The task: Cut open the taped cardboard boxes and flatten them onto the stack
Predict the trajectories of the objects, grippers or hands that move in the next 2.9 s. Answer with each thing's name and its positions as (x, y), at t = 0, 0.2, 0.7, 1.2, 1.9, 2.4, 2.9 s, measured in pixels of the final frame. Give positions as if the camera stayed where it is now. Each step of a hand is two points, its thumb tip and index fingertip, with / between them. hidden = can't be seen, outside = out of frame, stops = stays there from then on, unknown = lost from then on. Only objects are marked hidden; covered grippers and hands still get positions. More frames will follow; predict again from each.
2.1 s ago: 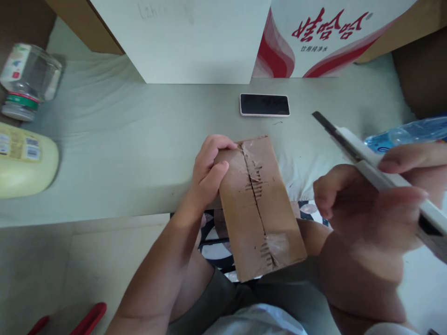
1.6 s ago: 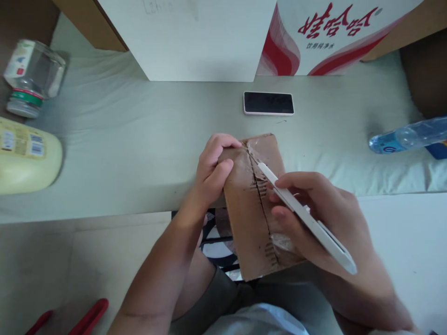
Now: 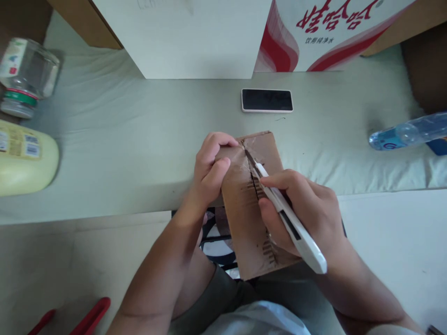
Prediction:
white utility knife: (285, 209) (291, 212) (287, 215) (291, 223) (309, 230) (338, 213) (294, 201)
right hand: (265, 196)/(262, 191) (270, 199)/(267, 194) (269, 202)/(261, 193) (265, 205)/(257, 191) (275, 205)/(265, 196) (298, 193)/(292, 181) (266, 184)/(259, 171)

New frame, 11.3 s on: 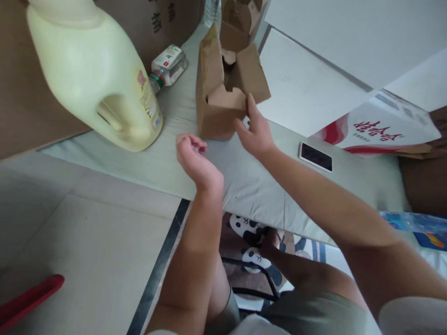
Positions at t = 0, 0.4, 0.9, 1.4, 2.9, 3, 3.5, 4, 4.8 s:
brown cardboard box with torn flaps: (227, 88) (323, 174) (337, 185) (334, 189) (344, 189) (343, 189) (339, 189) (337, 189) (360, 152)
left hand: (182, 139)/(194, 145) (275, 140)/(267, 138) (298, 154)/(285, 144) unknown
right hand: (235, 119)/(239, 92) (337, 197)/(342, 183) (338, 216)/(325, 201) (343, 227)/(333, 202) (344, 227)/(339, 204) (343, 225)/(335, 204) (338, 218)/(330, 206) (336, 218)/(339, 203) (329, 218)/(337, 188)

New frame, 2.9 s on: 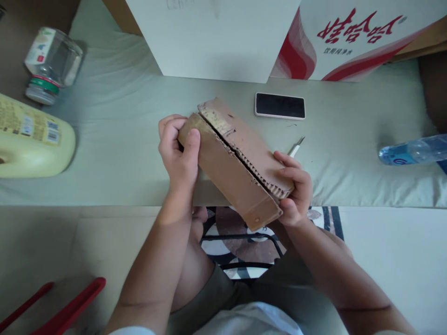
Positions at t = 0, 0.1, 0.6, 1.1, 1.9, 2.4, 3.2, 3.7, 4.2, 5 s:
brown cardboard box with torn flaps: (236, 163) (237, 163) (237, 162) (239, 162) (235, 94) (251, 144) (248, 189) (259, 202) stops
left hand: (194, 133)/(192, 129) (197, 133)/(193, 128) (201, 134)/(195, 119) (202, 133)/(208, 122) unknown
right hand: (281, 203)/(275, 173) (279, 201)/(271, 175) (279, 191)/(270, 177) (279, 191)/(279, 171) (263, 195)/(265, 154) (284, 170)/(272, 153) (272, 193)/(267, 192) (260, 184)/(247, 168) (263, 186)/(249, 183) (275, 170)/(275, 165)

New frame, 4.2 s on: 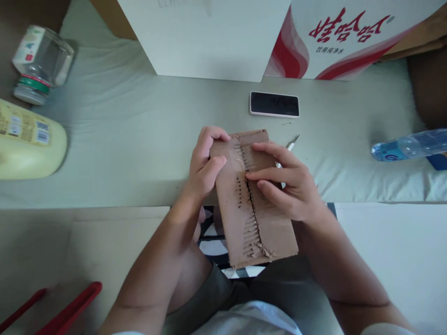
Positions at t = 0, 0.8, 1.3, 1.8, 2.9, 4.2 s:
white utility knife: (288, 148) (288, 151) (370, 138) (314, 196) (265, 213) (271, 216)
left hand: (224, 156)/(228, 145) (222, 157)/(228, 144) (226, 153)/(227, 144) (227, 149)/(226, 146) (235, 155)/(224, 146) (242, 150)/(223, 145)
right hand: (257, 183)/(243, 180) (270, 168)/(270, 164) (354, 164)/(360, 122) (282, 228)/(296, 229) (252, 234)/(262, 241) (270, 246)/(278, 250)

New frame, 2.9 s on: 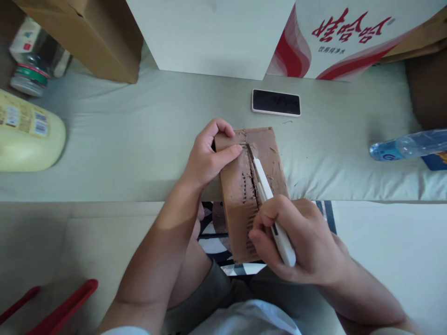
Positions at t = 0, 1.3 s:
left hand: (238, 150)/(228, 141) (245, 144)/(226, 140)
right hand: (255, 226)/(266, 232) (273, 238)/(283, 241)

